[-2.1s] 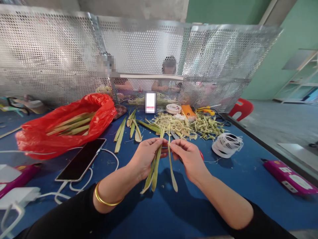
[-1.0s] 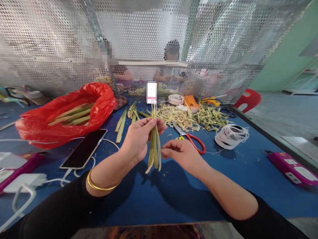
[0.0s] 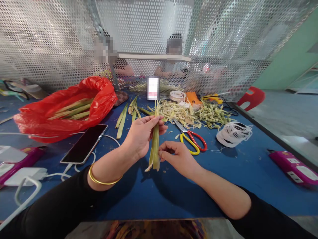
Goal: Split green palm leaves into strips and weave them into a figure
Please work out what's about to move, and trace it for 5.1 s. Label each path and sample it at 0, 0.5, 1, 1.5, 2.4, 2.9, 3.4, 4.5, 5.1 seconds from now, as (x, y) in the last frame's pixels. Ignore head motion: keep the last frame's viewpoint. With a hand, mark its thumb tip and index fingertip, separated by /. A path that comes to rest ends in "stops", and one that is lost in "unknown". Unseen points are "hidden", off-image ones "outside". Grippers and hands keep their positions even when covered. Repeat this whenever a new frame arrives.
bunch of green palm leaf strips: (156, 139) (158, 152) (160, 152) (156, 148) (163, 163) (166, 167) (165, 167) (165, 174) (151, 179)
thin white string: (215, 150) (215, 150) hidden hidden (220, 152) (230, 151) (255, 139) hidden (195, 169)
left hand: (159, 118)/(162, 119) (178, 133)/(177, 137) (180, 135)/(178, 142) (167, 129)/(170, 131) (176, 140)/(178, 141) (182, 144)/(182, 145) (180, 145)/(181, 145) (182, 149)/(183, 152) (174, 156)/(172, 162)
right hand: (160, 153)/(159, 156) (179, 130)/(174, 126) (178, 131)/(176, 133) (194, 126)/(190, 126) (227, 158)/(225, 161) (230, 142)/(231, 147) (267, 135)/(265, 142) unknown

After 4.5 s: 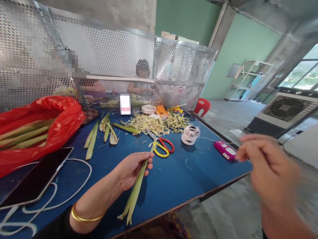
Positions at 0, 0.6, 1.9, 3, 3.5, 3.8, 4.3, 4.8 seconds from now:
bunch of green palm leaf strips: (139, 181) (126, 190) (121, 176) (121, 175) (121, 176) (120, 176) (120, 176) (124, 163)
red and yellow handled scissors: (160, 143) (160, 143) hidden (169, 176) (155, 174) (160, 163) (176, 144) (179, 146)
thin white string: hidden (162, 168) (135, 170) (134, 171) (135, 174) (134, 174) (136, 171) (137, 167)
left hand: (152, 155)/(153, 157) (146, 163)/(145, 168) (132, 153)/(133, 153) (131, 151)/(132, 151) (132, 151)/(133, 152) (132, 150)/(133, 152) (131, 150)/(132, 151) (140, 141)/(140, 144)

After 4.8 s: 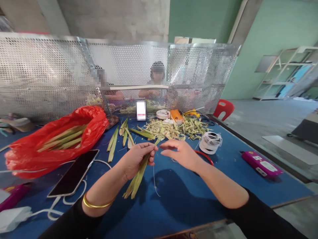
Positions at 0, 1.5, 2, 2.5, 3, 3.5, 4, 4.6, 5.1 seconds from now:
bunch of green palm leaf strips: (141, 169) (157, 156) (151, 150) (137, 162) (135, 157) (148, 157) (135, 157) (136, 158) (150, 157)
thin white string: (154, 176) (166, 146) (164, 150) (161, 158) (156, 152) (163, 152) (158, 152) (156, 153) (162, 154)
left hand: (156, 148)/(156, 151) (159, 155)/(161, 159) (156, 149)/(159, 153) (159, 162)/(159, 169) (153, 148)/(155, 151) (160, 155)/(162, 161) (154, 159)/(155, 163) (153, 151)/(155, 156) (160, 156)/(162, 163)
right hand: (163, 152)/(161, 150) (174, 138)/(175, 141) (168, 142)/(171, 145) (165, 150)/(166, 155) (158, 160)/(159, 166) (167, 145)/(171, 146) (161, 152)/(163, 158) (160, 153)/(162, 159) (163, 149)/(167, 153)

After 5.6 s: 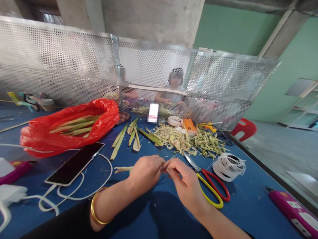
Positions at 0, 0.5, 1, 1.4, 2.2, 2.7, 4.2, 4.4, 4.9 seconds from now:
bunch of green palm leaf strips: (137, 169) (130, 175) (134, 183) (147, 210) (144, 211) (144, 214) stops
thin white string: (165, 165) (163, 163) (163, 165) (159, 170) (153, 172) stops
left hand: (161, 164)/(162, 170) (157, 167)/(157, 171) (158, 172)/(158, 175) (151, 174)/(154, 178) (150, 170)/(146, 174) (153, 166)/(147, 169) (159, 166)/(149, 171) stops
right hand: (170, 168)/(168, 176) (168, 166)/(170, 173) (166, 172)/(166, 176) (169, 177)/(165, 181) (165, 184)/(160, 191) (165, 184)/(161, 191) stops

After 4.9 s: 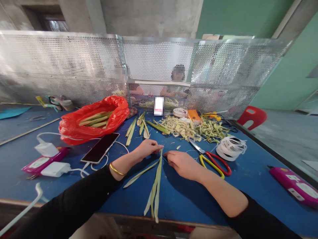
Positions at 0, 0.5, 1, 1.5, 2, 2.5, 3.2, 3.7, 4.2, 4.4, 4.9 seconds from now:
thin white string: (163, 153) (164, 155) (164, 154) (164, 156) (165, 154) (169, 154) (167, 157) (169, 159) (169, 156) stops
left hand: (166, 146)/(157, 152) (167, 147)/(158, 153) (165, 149)/(157, 154) (165, 149)/(158, 155) (167, 149)/(163, 155) (170, 159)/(169, 160) (169, 154)/(166, 154) (168, 157)/(167, 156) (165, 153)/(166, 155) (167, 153)/(165, 157) (169, 153)/(167, 156)
right hand: (173, 162)/(171, 167) (173, 162)/(172, 166) (171, 159)/(170, 163) (169, 162)/(169, 166) (170, 159)/(171, 163) (173, 147)/(172, 149) (169, 157)/(171, 160) (172, 154)/(166, 151) (173, 156)/(166, 152) (173, 156)/(167, 152) (171, 155)/(169, 156)

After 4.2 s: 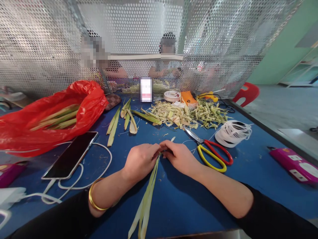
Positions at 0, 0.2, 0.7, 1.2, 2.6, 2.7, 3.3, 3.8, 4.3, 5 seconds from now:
thin white string: (161, 154) (162, 156) (162, 155) (161, 148) (162, 151) (162, 151) (162, 153) (161, 156) (162, 157) (161, 153)
left hand: (157, 152)/(158, 153) (159, 152)/(157, 155) (161, 152)/(159, 155) (156, 148)/(156, 151) (159, 148)/(157, 153) (158, 149)/(157, 153) (162, 153)/(160, 158) (164, 157)/(162, 165) (163, 159)/(161, 164) (163, 153)/(161, 157)
right hand: (167, 154)/(158, 151) (167, 153)/(158, 150) (164, 153)/(162, 154) (168, 149)/(169, 152) (164, 154)/(167, 156) (165, 155)/(167, 157) (162, 150)/(166, 154) (160, 149)/(164, 152) (162, 146)/(163, 150) (163, 151)/(164, 155)

